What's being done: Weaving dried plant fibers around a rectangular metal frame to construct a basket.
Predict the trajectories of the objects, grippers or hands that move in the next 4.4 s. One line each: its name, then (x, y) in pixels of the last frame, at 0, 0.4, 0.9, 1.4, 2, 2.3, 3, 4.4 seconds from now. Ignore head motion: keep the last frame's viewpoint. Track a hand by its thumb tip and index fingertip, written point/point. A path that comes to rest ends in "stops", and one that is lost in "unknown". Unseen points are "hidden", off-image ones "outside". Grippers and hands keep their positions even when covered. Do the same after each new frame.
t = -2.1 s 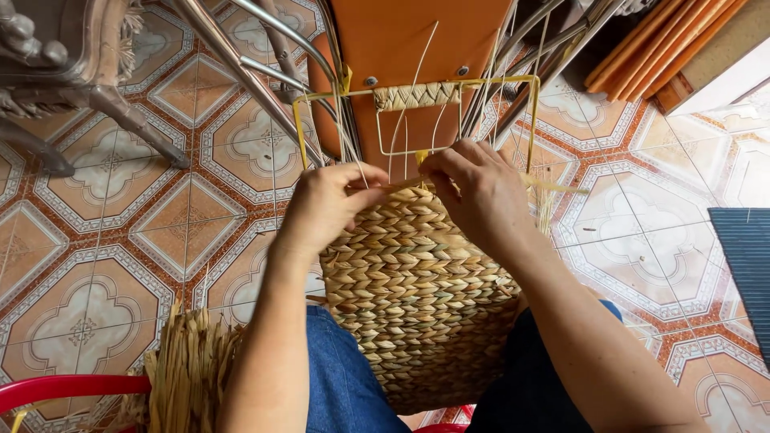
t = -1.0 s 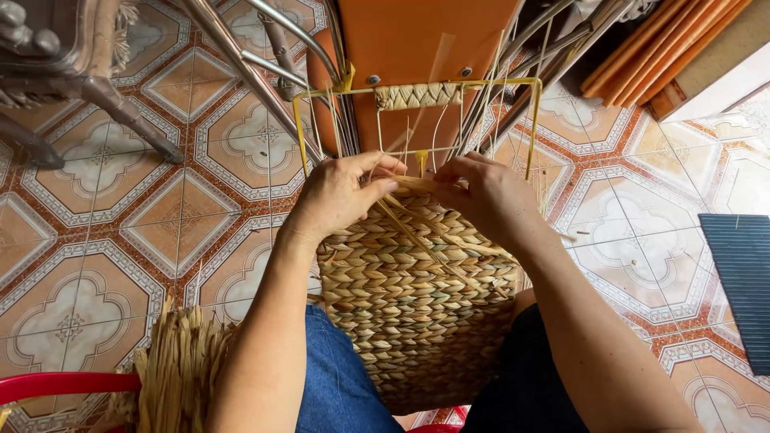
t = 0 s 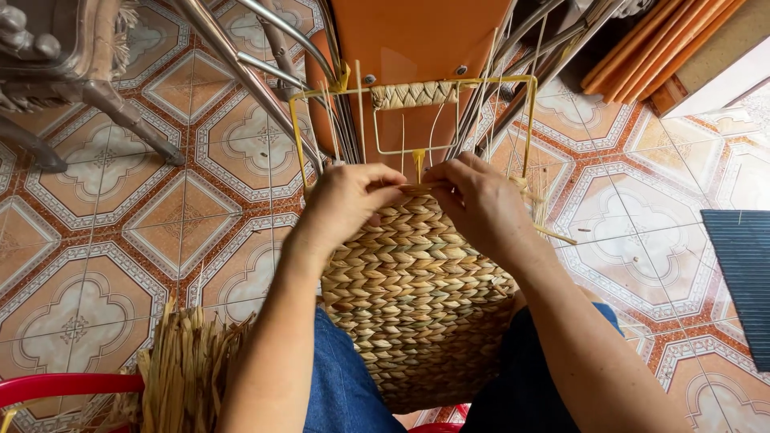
dried fiber weaving strands: (416, 189) (417, 163) (428, 200) (424, 203) (428, 189) (429, 200) (407, 170) (459, 195)
left hand: (398, 188)/(400, 186) (388, 178)/(384, 172) (407, 181)/(412, 176) (402, 166)/(408, 162) (398, 170)/(395, 164) (414, 198)/(404, 193) (411, 175)/(407, 167) (407, 172)/(414, 162)
right hand: (431, 194)/(434, 187) (408, 184)/(419, 177) (432, 190)/(448, 169) (447, 181)/(461, 181) (450, 193)/(449, 194) (431, 155)/(445, 152) (436, 169)/(428, 158) (620, 140)/(639, 123)

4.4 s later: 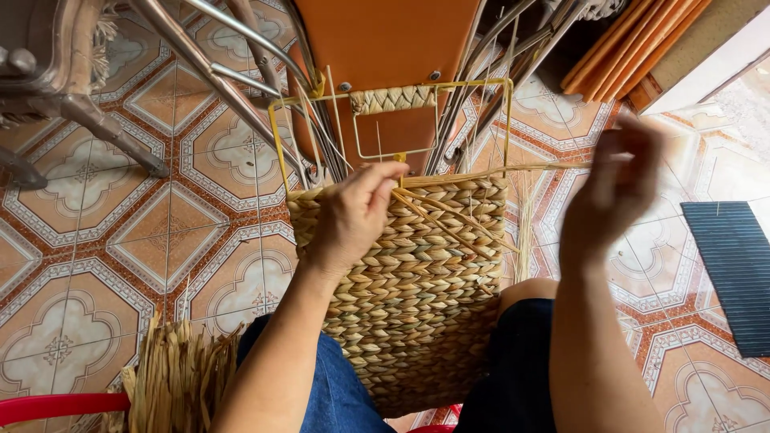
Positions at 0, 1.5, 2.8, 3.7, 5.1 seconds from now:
dried fiber weaving strands: (439, 198) (418, 188) (454, 205) (440, 192) (459, 206)
long dried fiber strand: hidden hidden hidden (236, 246) (515, 209)
left hand: (387, 177)/(394, 168) (405, 180)/(399, 177) (148, 387)/(131, 391) (219, 300)/(221, 288) (156, 371)/(124, 366)
right hand: (592, 138)/(609, 122) (436, 197)/(436, 198) (474, 176)/(472, 176) (444, 195)/(437, 193) (566, 134)/(557, 132)

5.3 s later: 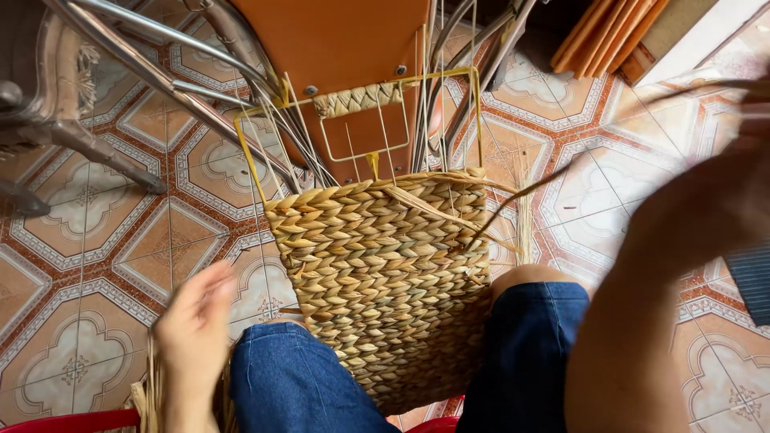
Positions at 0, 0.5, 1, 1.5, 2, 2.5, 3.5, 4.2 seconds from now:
dried fiber weaving strands: (433, 200) (425, 205) (438, 224) (411, 193) (410, 179) (437, 207) (431, 187) (429, 167)
long dried fiber strand: (553, 178) (407, 179) (496, 181) (464, 174) (478, 133) (465, 100) hidden hidden
left hand: (228, 290)/(218, 270) (393, 181)/(388, 176) (395, 195)/(388, 189) (397, 171)/(388, 167) (400, 182)/(398, 179) (406, 179)/(412, 176) (411, 160)/(401, 144) (423, 176)/(418, 179)
right hand: (615, 116)/(627, 98) (421, 181)/(422, 171) (402, 188)/(409, 179) (415, 218)/(423, 216) (411, 176)/(417, 167) (437, 176)/(429, 159) (435, 218)/(454, 192) (439, 176)/(440, 173)

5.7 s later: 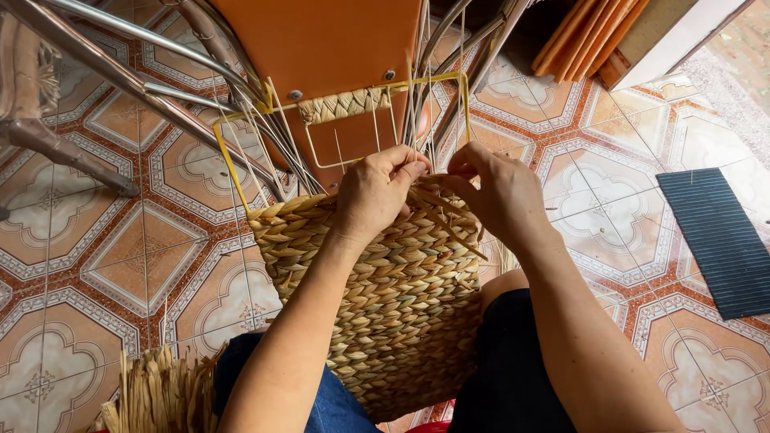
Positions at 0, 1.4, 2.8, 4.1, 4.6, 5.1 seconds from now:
dried fiber weaving strands: (439, 202) (432, 174) (449, 179) (468, 167) (475, 181) (468, 191)
left hand: (426, 167)/(429, 166) (425, 166)/(423, 165) (432, 158)/(422, 150) (437, 165)/(439, 131) (451, 163)/(449, 167) (448, 165)/(451, 167)
right hand: (441, 185)/(459, 172) (443, 179)/(441, 175) (452, 201)/(464, 181) (471, 160)/(458, 159) (522, 139)/(525, 96) (478, 164)/(472, 160)

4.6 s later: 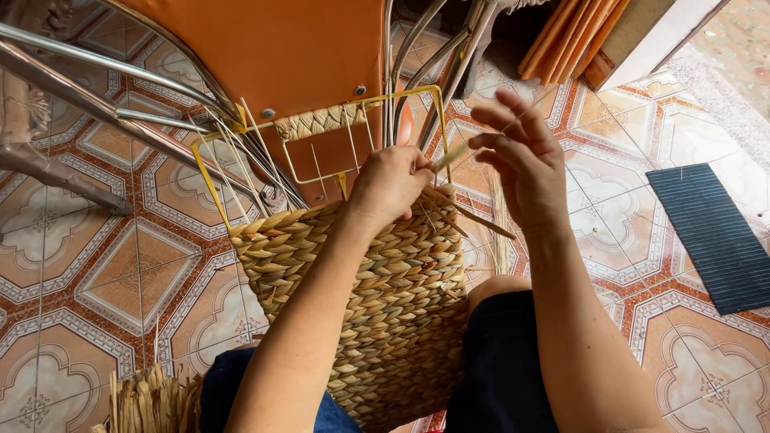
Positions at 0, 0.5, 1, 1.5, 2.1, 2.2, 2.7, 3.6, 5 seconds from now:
left hand: (428, 170)/(427, 173) (426, 171)/(430, 173) (438, 168)/(437, 173) (420, 158)/(412, 156) (432, 162)/(429, 162) (443, 168)/(439, 169) (437, 157)/(427, 168) (431, 167)/(428, 158) unknown
right hand: (492, 144)/(492, 102) (454, 170)/(449, 165) (449, 181)/(454, 175) (458, 173)/(468, 168) (471, 161)/(470, 156) (463, 149)/(464, 143) (467, 146)/(455, 141) (462, 153)/(460, 151) (484, 141)/(485, 127)

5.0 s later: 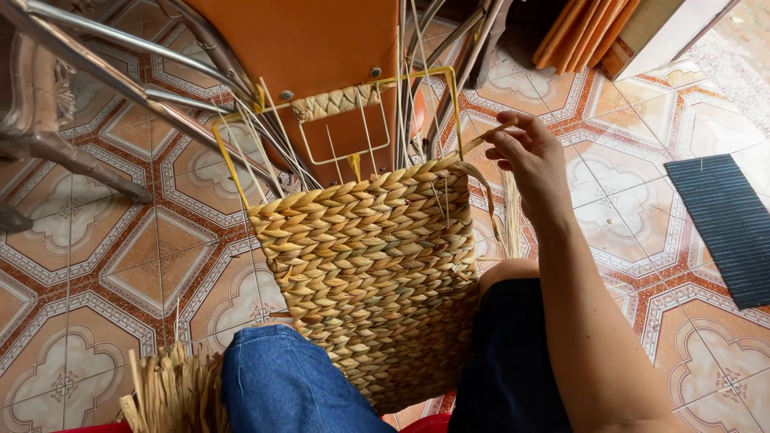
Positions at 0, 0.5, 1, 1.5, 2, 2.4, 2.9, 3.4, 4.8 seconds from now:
dried fiber weaving strands: (469, 162) (469, 158) (471, 166) (471, 166) (480, 170) (487, 179) (490, 182) (489, 181) (495, 189)
long dried fiber strand: hidden hidden (135, 381) (277, 308) (477, 147) (546, 153) (477, 149) (470, 150) (496, 143)
right hand: (498, 133)/(499, 119) (498, 139)/(493, 131) (533, 117)/(543, 100) (380, 222)/(365, 201) outside (500, 139)/(499, 133) (473, 149)/(472, 143) (474, 154)/(477, 142) (466, 157)/(461, 153)

